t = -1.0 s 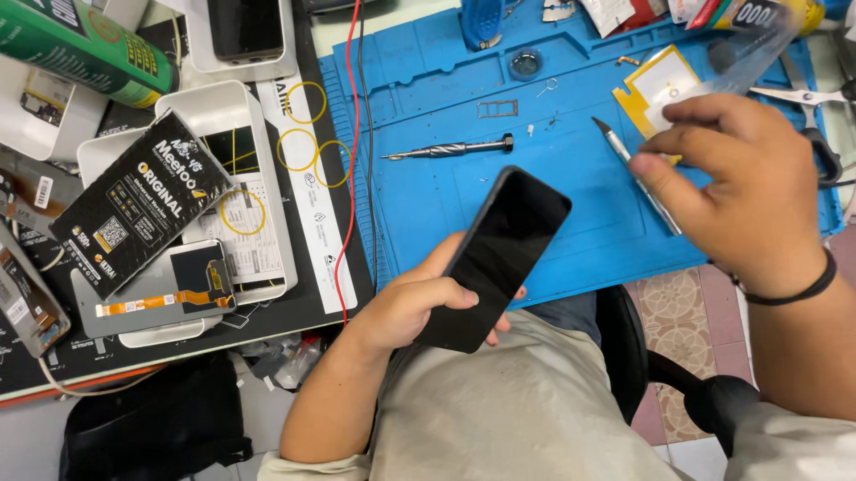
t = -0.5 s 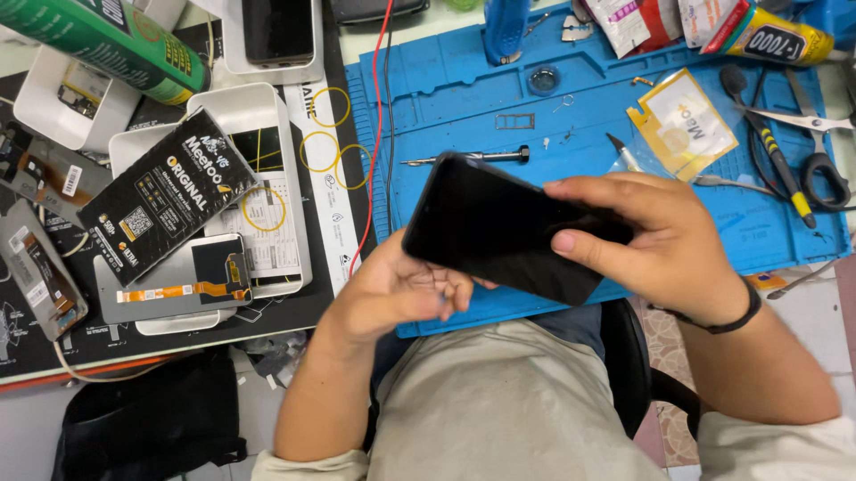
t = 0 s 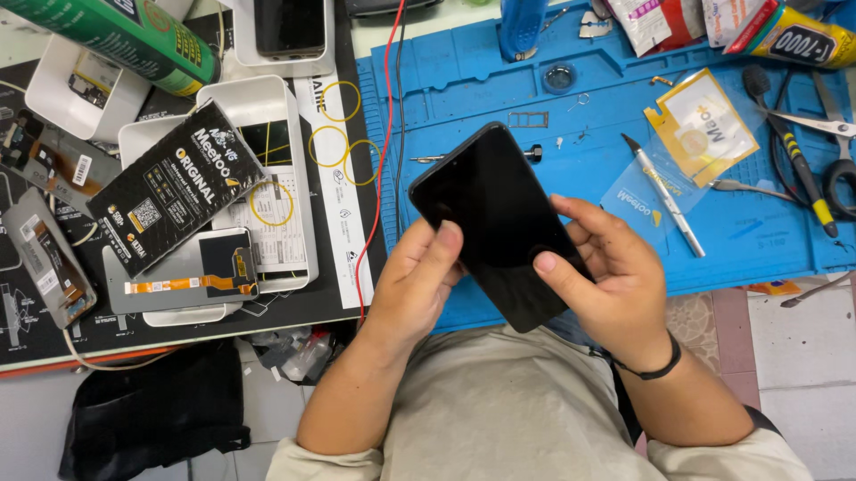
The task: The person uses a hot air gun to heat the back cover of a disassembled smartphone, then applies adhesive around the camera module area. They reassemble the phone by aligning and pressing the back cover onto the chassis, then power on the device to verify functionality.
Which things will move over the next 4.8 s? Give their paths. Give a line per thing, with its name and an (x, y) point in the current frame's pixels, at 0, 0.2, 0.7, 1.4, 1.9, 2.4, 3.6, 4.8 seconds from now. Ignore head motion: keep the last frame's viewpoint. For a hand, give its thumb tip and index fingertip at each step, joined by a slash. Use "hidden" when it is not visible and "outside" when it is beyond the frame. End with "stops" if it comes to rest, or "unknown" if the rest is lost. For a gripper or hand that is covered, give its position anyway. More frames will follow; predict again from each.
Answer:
black smartphone: (500, 224) (481, 224) (472, 224) (473, 226) (471, 225) (470, 224) (462, 220) (462, 220)
left hand: (448, 224)/(483, 201) (418, 216)/(477, 190) (416, 204)/(464, 179) (416, 204)/(470, 183) (414, 204)/(468, 184) (414, 204)/(468, 181) (405, 206)/(459, 185) (405, 204)/(466, 192)
right hand: (540, 263)/(559, 203) (515, 266)/(538, 208) (506, 266)/(527, 209) (507, 270)/(524, 212) (516, 268)/(524, 213) (517, 270)/(524, 210) (493, 316)/(510, 208) (512, 309)/(510, 213)

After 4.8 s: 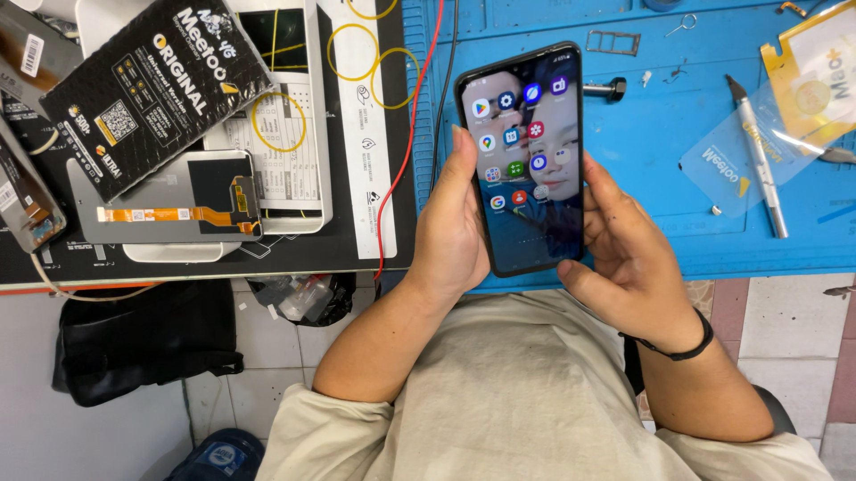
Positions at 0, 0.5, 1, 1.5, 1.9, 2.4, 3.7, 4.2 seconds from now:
black smartphone: (523, 159) (524, 158) (529, 161) (533, 164) (537, 166) (538, 169) (588, 213) (636, 207)
left hand: (455, 132)/(534, 123) (457, 133)/(532, 115) (463, 138)/(512, 113) (468, 134)/(548, 120) (467, 138)/(525, 118) (470, 143)/(523, 117) (540, 229)/(531, 177) (492, 221)/(501, 202)
right hand: (561, 270)/(585, 156) (522, 277)/(589, 149) (564, 235)/(591, 155) (565, 241)/(587, 159) (582, 240)/(604, 162) (582, 231)/(597, 163) (604, 201)/(590, 157) outside

